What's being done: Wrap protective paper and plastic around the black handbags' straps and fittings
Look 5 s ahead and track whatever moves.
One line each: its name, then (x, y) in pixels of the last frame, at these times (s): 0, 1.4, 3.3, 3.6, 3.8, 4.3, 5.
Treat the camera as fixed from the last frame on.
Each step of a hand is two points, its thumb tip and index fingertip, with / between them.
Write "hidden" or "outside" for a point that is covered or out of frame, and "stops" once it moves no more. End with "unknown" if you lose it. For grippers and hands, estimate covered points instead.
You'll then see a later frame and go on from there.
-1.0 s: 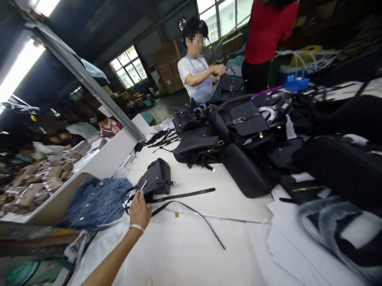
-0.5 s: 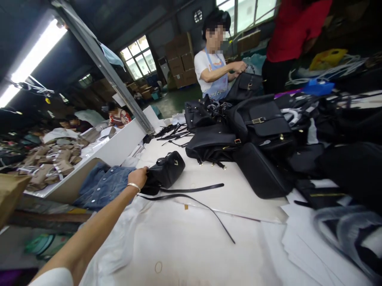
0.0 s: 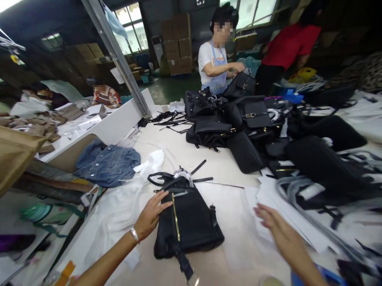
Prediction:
black handbag with gold zipper and long straps: (186, 221) (195, 270) (188, 285) (188, 281) (194, 276) (207, 267) (208, 263)
left hand: (162, 210)/(170, 202) (163, 280)/(171, 271) (122, 268)/(137, 284) outside/(118, 283) (111, 271)/(122, 266) (154, 237)/(156, 238) (168, 231)/(170, 232)
right hand: (249, 222)/(246, 212) (173, 226)/(173, 221) outside outside outside outside outside

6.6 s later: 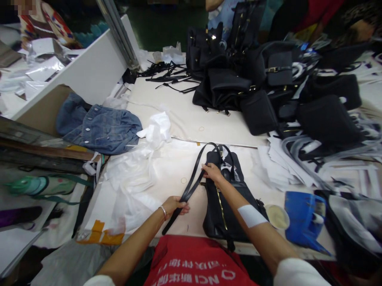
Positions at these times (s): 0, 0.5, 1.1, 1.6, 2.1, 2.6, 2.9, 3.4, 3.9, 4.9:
translucent white plastic sleeve: hidden (146, 211) (157, 214) (155, 211) (159, 215) (163, 215) (161, 214) (161, 210) (156, 215) (148, 204)
left hand: (189, 203)/(187, 204) (188, 200)/(185, 200) (160, 212)/(161, 211) (158, 206)/(157, 208) (161, 208)/(161, 205) (164, 212)/(160, 216) (164, 209)/(161, 210) (163, 207)/(161, 206) (155, 210)/(155, 212) (145, 200)/(145, 200)
right hand: (202, 165)/(204, 164) (220, 207)/(222, 219) (211, 226)/(212, 233) (177, 226)/(178, 231) (167, 208)/(169, 213) (184, 214)/(184, 217) (296, 234)/(292, 229) (296, 232)/(300, 224) (159, 215)/(163, 210) (159, 199)/(159, 202)

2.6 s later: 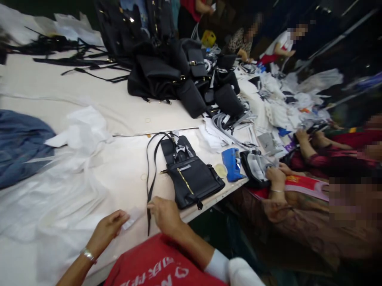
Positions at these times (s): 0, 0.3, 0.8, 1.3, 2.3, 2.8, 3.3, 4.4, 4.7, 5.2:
translucent white plastic sleeve: (130, 219) (127, 220) (125, 215) (119, 223) (103, 219) (121, 216) (116, 221) (122, 226) (124, 222) (122, 221)
left hand: (129, 216)/(125, 224) (129, 213)/(125, 218) (125, 211)/(123, 212) (116, 221)/(118, 223) (96, 216)/(96, 217) (120, 213)/(121, 214) (110, 217)/(113, 217) (122, 216)/(128, 215) (121, 211)/(123, 217) (120, 208)/(122, 213)
right hand: (154, 203)/(154, 206) (231, 174)/(229, 173) (231, 173)/(232, 168) (124, 221)/(127, 215) (117, 207)/(119, 210) (123, 199)/(131, 207) (125, 209)/(127, 212) (135, 209)/(134, 211) (140, 204)/(139, 207) (126, 218)/(129, 221)

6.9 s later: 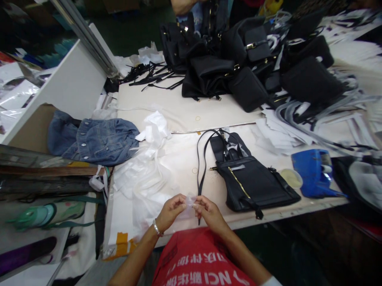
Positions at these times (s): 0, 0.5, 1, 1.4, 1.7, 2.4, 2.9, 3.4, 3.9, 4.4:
left hand: (186, 205)/(187, 208) (187, 208)/(186, 211) (188, 207)/(190, 209) (189, 206)/(191, 208) (188, 206)/(191, 206) (186, 207)/(189, 209) (184, 206)/(186, 209) (186, 207)/(187, 211) (190, 206)/(192, 210) (193, 208)/(197, 208)
right hand: (195, 205)/(193, 202) (196, 202)/(194, 205) (196, 202)/(195, 205) (195, 201)/(195, 205) (195, 201)/(194, 204) (204, 204)/(205, 208) (203, 209)/(204, 211) (207, 195)/(209, 196) (203, 194)/(204, 196) (204, 197)/(203, 193)

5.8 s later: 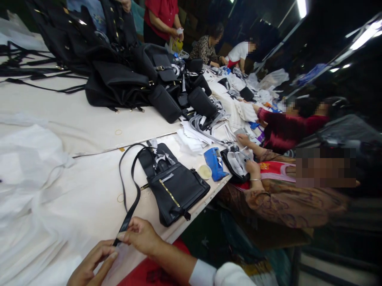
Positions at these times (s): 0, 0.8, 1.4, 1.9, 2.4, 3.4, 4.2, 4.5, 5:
translucent white plastic sleeve: hidden (111, 253) (111, 248) (123, 228) (122, 226) (117, 233) (104, 215) (103, 213) (109, 224)
right hand: (121, 237)/(129, 232) (121, 234)/(127, 236) (129, 224)/(133, 221) (139, 208)/(143, 204) (139, 207)/(141, 203) (131, 212)/(131, 216) (133, 224)/(136, 221) (131, 223)/(137, 223) (134, 211)/(137, 213)

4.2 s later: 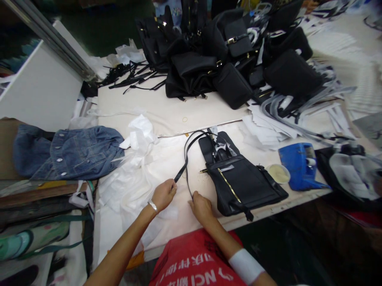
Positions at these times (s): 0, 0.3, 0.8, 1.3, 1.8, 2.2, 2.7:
translucent white plastic sleeve: (175, 185) (174, 183) (179, 193) (181, 196) stops
left hand: (176, 188)/(176, 190) (174, 187)/(175, 189) (177, 198)/(178, 203) (183, 202)/(183, 207) (184, 201)/(184, 206) (185, 197)/(185, 202) (180, 191)/(179, 186)
right hand: (192, 200)/(195, 198) (193, 199)/(197, 201) (197, 191)/(198, 192) (191, 200)/(193, 204) (194, 197)/(197, 200) (193, 196)/(192, 198) (190, 191)/(194, 195)

